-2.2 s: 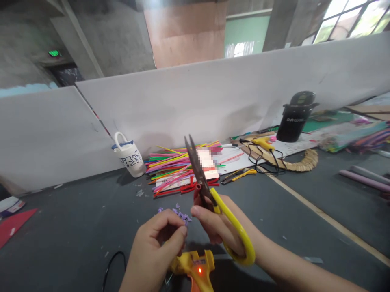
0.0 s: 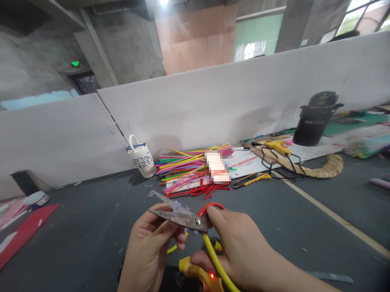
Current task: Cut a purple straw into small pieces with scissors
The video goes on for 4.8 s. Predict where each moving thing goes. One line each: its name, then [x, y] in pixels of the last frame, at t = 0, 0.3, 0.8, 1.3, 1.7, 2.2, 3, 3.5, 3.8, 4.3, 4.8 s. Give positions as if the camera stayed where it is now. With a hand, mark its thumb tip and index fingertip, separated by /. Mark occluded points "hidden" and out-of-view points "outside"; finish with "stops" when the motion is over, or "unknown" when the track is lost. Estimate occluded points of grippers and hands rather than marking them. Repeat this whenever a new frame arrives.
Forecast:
scissors with yellow and red handles: [199, 222] [199, 223] [206, 212] [214, 199] [214, 198] [215, 199] [213, 206] [211, 207] [211, 208] [215, 203] [200, 212]
short purple straw piece: [177, 208] [178, 208] [179, 214] hidden hidden hidden [198, 223] [202, 227] [197, 220] [188, 207] [179, 195]
left hand: [182, 218]/[173, 212] [183, 219]/[175, 212] [181, 214]/[179, 218] [184, 224]/[188, 231] [177, 215]/[181, 219] [171, 218]/[169, 210] [201, 228]/[192, 219] [206, 229]/[202, 224] [207, 233]/[204, 229] [208, 228]/[209, 223] [180, 204]/[179, 206]
right hand: [190, 258]/[205, 232] [189, 261]/[204, 233] [196, 228]/[208, 232] [203, 212]/[222, 218] [204, 211]/[224, 217] [204, 212]/[224, 218] [204, 232]/[207, 232] [208, 226]/[209, 230] [207, 224]/[209, 228] [209, 220]/[213, 224] [191, 249]/[204, 225]

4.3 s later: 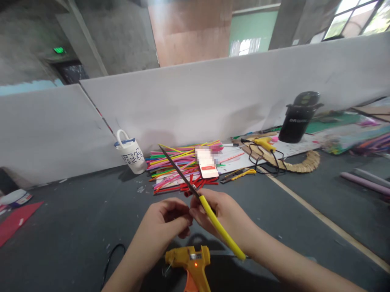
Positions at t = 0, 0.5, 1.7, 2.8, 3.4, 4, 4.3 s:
scissors with yellow and red handles: [199, 197] [185, 206] [185, 214] [185, 215] [185, 211] [185, 212] [193, 203]
short purple straw piece: [172, 202] [163, 190] [161, 197] [162, 197] [160, 195] [161, 196] [163, 204]
left hand: [191, 220]/[192, 216] [163, 199]/[163, 200] [164, 206]/[163, 209] [163, 204]/[166, 207] [163, 204]/[164, 211] [162, 205]/[165, 211] [165, 205]/[165, 208]
right hand: [192, 213]/[196, 217] [174, 241]/[188, 218] [171, 249]/[188, 223] [171, 251]/[191, 230] [175, 244]/[190, 222] [175, 245]/[192, 227] [183, 217]/[195, 223]

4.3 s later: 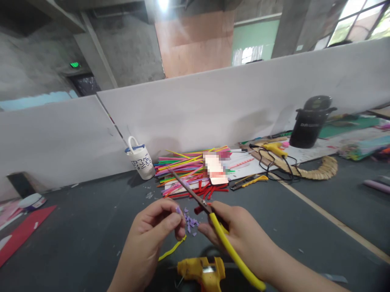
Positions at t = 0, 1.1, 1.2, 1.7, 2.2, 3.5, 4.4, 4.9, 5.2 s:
scissors with yellow and red handles: [208, 211] [208, 208] [208, 208] [200, 212] [198, 221] [198, 217] [197, 218] [200, 214] [197, 218]
short purple straw piece: [179, 211] hidden hidden [175, 208] [176, 204] [178, 200] [176, 202] [174, 209] [175, 201]
left hand: [181, 212]/[180, 215] [201, 232]/[207, 232] [201, 233]/[207, 233] [178, 210]/[177, 211] [177, 211]/[176, 211] [176, 209]/[179, 212] [175, 215]/[179, 208] [173, 212]/[176, 216] [175, 212]/[178, 213]
right hand: [198, 226]/[210, 232] [210, 230]/[210, 228] [210, 230]/[210, 228] [190, 249]/[206, 223] [187, 256]/[204, 232] [189, 250]/[205, 227] [189, 246]/[207, 226] [190, 241]/[209, 225] [188, 247]/[206, 228]

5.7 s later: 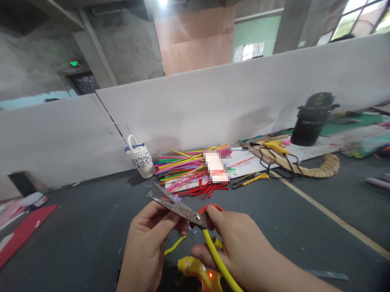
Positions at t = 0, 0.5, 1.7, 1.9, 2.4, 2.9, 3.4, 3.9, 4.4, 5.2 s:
scissors with yellow and red handles: [198, 218] [202, 212] [197, 216] [197, 217] [202, 211] [216, 204] [198, 217] stops
short purple straw piece: [177, 200] [174, 205] [176, 201] [176, 201] [173, 207] [194, 216] [177, 203] stops
left hand: [181, 210]/[182, 209] [175, 208]/[175, 210] [173, 212]/[177, 207] [174, 213]/[178, 205] [172, 211]/[174, 213] [196, 215]/[194, 217] [180, 213]/[175, 211] [178, 216]/[178, 220] [180, 213]/[181, 214] [181, 212]/[180, 213]
right hand: [189, 250]/[204, 229] [192, 240]/[209, 229] [189, 248]/[208, 226] [189, 248]/[208, 226] [192, 237]/[211, 226] [203, 222]/[207, 226] [189, 253]/[205, 226] stops

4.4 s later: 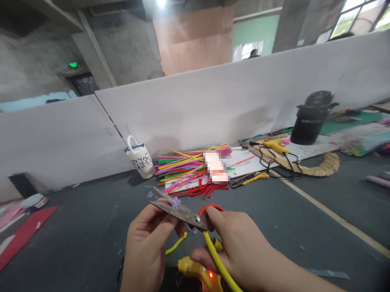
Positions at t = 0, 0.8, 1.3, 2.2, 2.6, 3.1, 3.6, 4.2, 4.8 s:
scissors with yellow and red handles: [198, 220] [198, 220] [197, 219] [216, 205] [214, 204] [218, 203] [212, 212] [198, 216] [198, 218]
short purple straw piece: [176, 204] [175, 203] [173, 202] [203, 233] [202, 229] [200, 223] [202, 222] [176, 202] [175, 204]
left hand: [180, 214]/[181, 214] [180, 212]/[179, 213] [180, 212]/[180, 210] [205, 232]/[207, 235] [203, 229]/[206, 236] [205, 226]/[201, 229] [210, 241]/[209, 235] [176, 211]/[173, 210] [173, 217]/[172, 213]
right hand: [188, 255]/[206, 232] [187, 254]/[206, 233] [190, 245]/[208, 234] [206, 228]/[207, 231] [209, 225]/[210, 227] [206, 223]/[208, 227] [210, 228]/[208, 230] [190, 252]/[207, 226] [190, 250]/[205, 226]

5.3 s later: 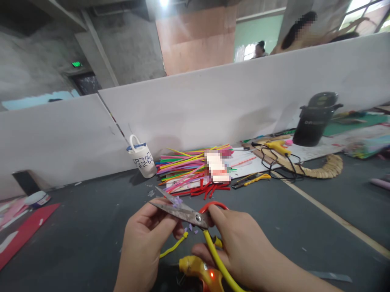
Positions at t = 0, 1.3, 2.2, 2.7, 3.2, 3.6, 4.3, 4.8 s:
scissors with yellow and red handles: [199, 218] [199, 217] [200, 216] [200, 217] [220, 198] [214, 206] [215, 204] [218, 207]
short purple straw piece: [177, 203] [177, 204] [178, 201] [177, 202] [192, 216] [203, 221] stops
left hand: [178, 212]/[175, 210] [176, 216]/[178, 218] [176, 214]/[178, 214] [178, 215]/[178, 214] [195, 219]/[192, 222] [207, 233]/[209, 234] [204, 229]/[205, 237] [208, 236]/[208, 237]
right hand: [191, 248]/[206, 228] [192, 250]/[207, 227] [194, 234]/[212, 229] [193, 238]/[209, 226] [211, 216]/[211, 217] [212, 227]/[212, 227] [213, 225]/[214, 226] [212, 230]/[210, 230]

